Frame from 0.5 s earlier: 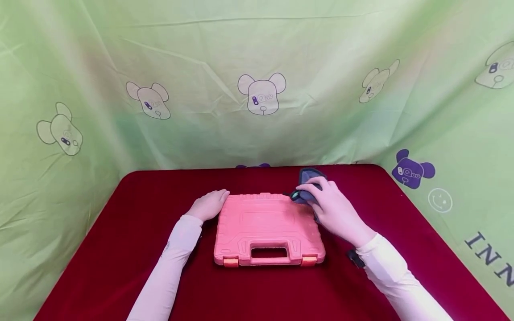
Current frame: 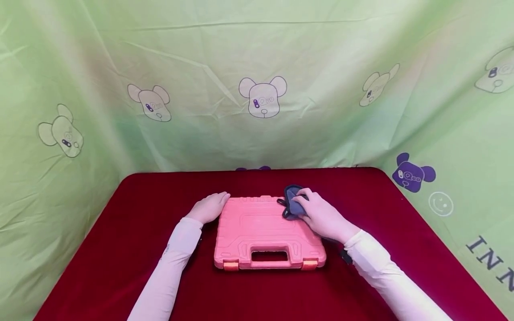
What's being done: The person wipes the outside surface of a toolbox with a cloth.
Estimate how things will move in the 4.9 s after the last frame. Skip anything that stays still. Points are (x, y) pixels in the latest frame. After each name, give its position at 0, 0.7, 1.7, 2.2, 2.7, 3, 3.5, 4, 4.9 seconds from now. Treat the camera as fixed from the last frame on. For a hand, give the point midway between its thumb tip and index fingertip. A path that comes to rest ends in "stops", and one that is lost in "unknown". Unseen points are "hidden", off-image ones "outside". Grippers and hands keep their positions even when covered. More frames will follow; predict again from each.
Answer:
dark blue-gray cloth with black trim: (297, 202) (296, 203) (291, 203) (281, 203) (275, 203) (267, 204) (256, 204) (250, 204) (242, 204)
right hand: (300, 208) (299, 208) (294, 208) (284, 208) (277, 208) (271, 209) (259, 209) (253, 208) (244, 209)

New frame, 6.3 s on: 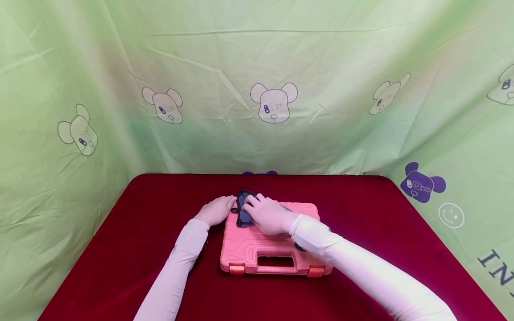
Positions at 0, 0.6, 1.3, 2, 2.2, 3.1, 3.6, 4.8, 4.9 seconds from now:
dark blue-gray cloth with black trim: (248, 210) (248, 213) (246, 220) (245, 224) stops
right hand: (250, 215) (250, 219) (249, 227) (248, 232) stops

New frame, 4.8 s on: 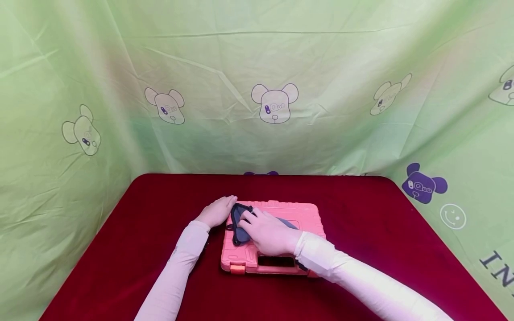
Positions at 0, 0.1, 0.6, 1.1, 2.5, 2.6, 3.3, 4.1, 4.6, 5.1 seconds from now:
dark blue-gray cloth with black trim: (245, 226) (245, 226) (245, 226) (245, 227) (255, 238) (256, 239) (259, 239) (258, 238) stops
right hand: (249, 234) (249, 234) (249, 234) (250, 236) (258, 249) (260, 250) (262, 251) (259, 251) (257, 246) (256, 246)

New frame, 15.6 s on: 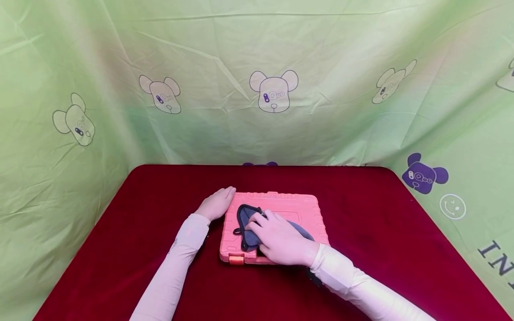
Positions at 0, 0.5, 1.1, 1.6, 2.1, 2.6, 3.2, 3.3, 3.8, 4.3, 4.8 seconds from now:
dark blue-gray cloth with black trim: (253, 227) (253, 227) (253, 227) (254, 228) (254, 227) (261, 227) (273, 227) (276, 227) (290, 229) (299, 228) (305, 222)
right hand: (258, 238) (259, 238) (258, 237) (258, 237) (259, 237) (266, 237) (278, 237) (280, 238) (293, 239) (301, 239) (307, 231)

